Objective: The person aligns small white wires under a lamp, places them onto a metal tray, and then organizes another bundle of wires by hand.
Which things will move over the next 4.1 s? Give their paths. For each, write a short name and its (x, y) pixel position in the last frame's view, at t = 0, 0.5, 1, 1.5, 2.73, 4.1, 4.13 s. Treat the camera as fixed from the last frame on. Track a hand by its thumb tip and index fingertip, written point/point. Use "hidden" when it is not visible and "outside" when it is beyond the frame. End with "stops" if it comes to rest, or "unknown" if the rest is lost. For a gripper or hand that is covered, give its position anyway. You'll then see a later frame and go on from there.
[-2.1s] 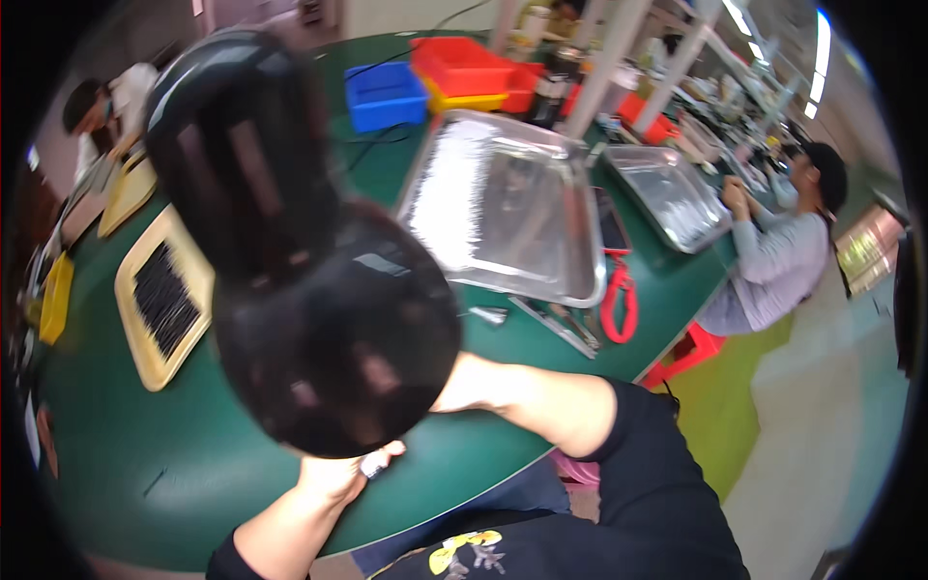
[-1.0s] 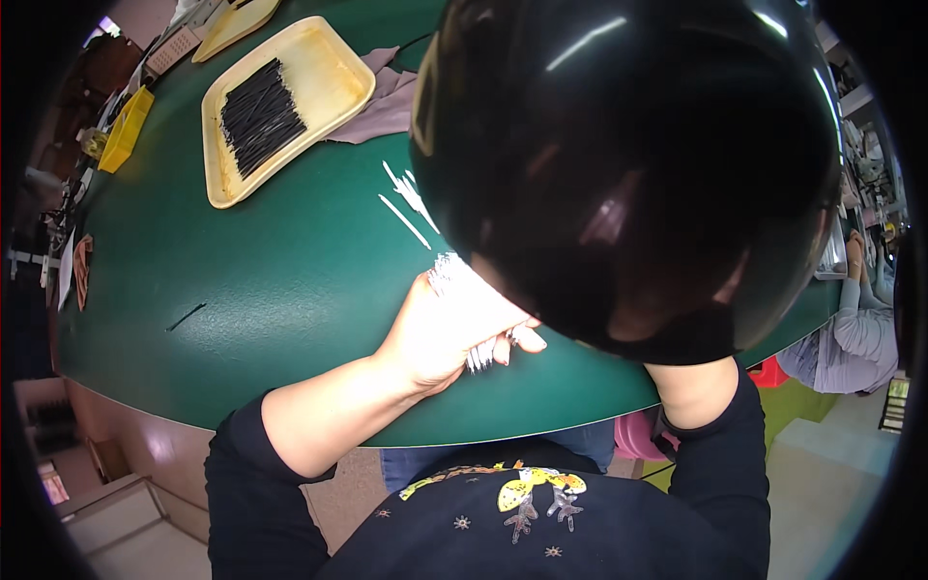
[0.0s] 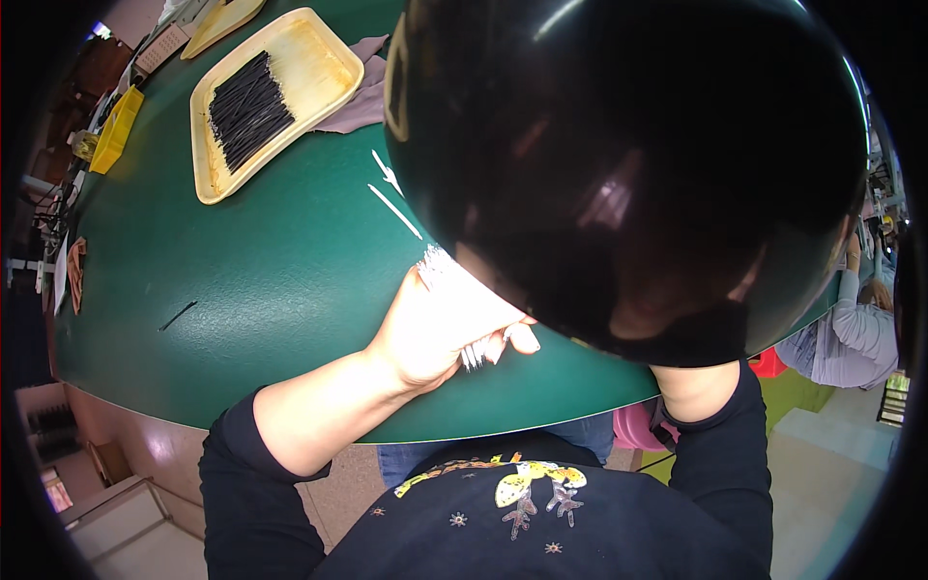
bundle of small white wires: (454, 304) (452, 311) (454, 312) (456, 314) (503, 350) (490, 308) (488, 308)
right hand: (578, 315)/(550, 273) (586, 294)/(562, 247) (583, 315)/(563, 265) (573, 301)/(555, 244) (565, 261)/(552, 207) (652, 122)/(653, 125) (650, 121)/(653, 123)

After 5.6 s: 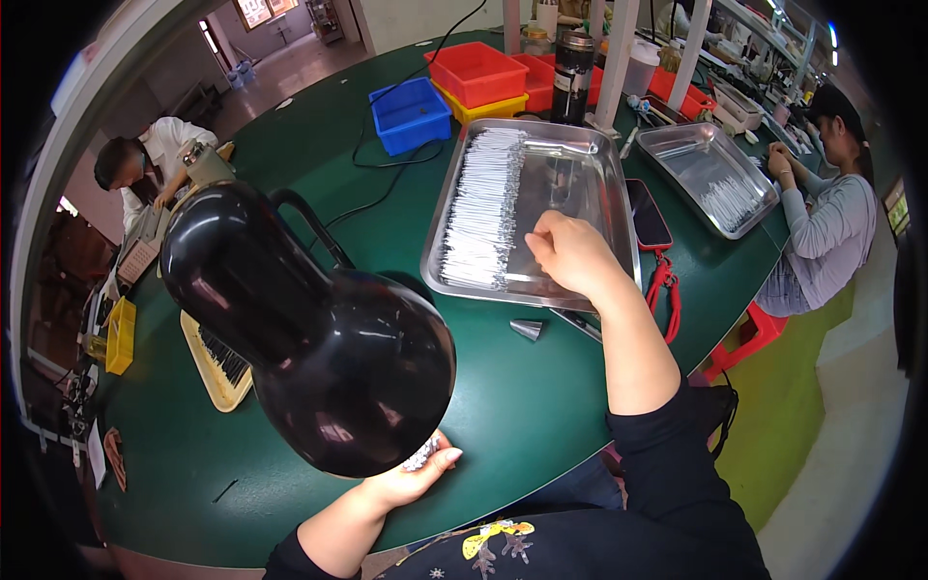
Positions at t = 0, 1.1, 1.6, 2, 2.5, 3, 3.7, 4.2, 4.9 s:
left hand: (456, 454)/(447, 453) (453, 456)/(444, 454) (450, 454)/(441, 454) (396, 420)/(409, 417) (427, 427)/(433, 409) (449, 429)/(461, 430) (444, 440)/(447, 441) (452, 440)/(457, 440) (451, 439)/(455, 441)
right hand: (532, 238)/(540, 239) (528, 254)/(520, 244) (534, 245)/(527, 232) (426, 444)/(406, 394) (433, 460)/(405, 442) (440, 410)/(418, 360) unknown

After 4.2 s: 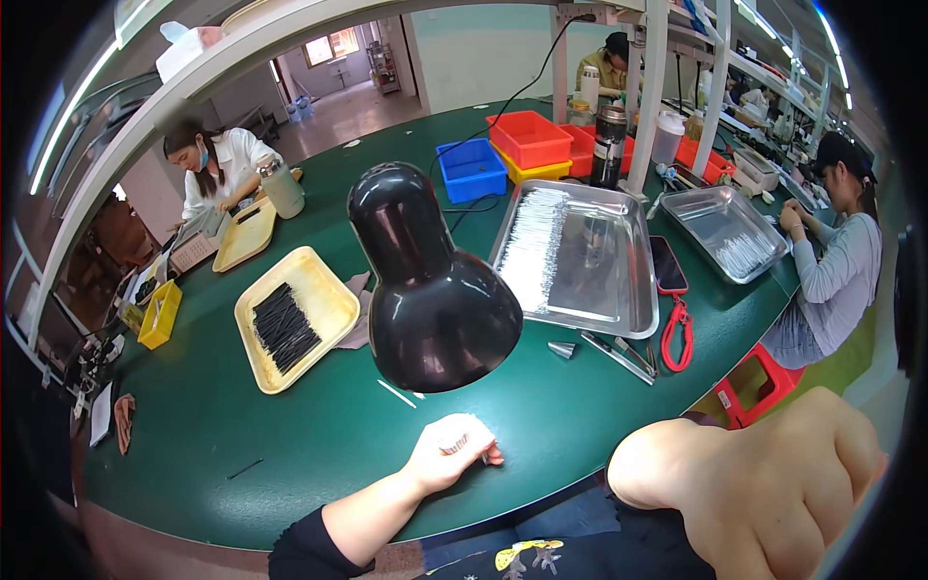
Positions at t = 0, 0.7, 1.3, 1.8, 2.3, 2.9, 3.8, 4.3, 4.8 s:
bundle of small white wires: (460, 442) (457, 443) (457, 443) (457, 444) (456, 444) hidden (458, 443) (442, 441) (436, 445)

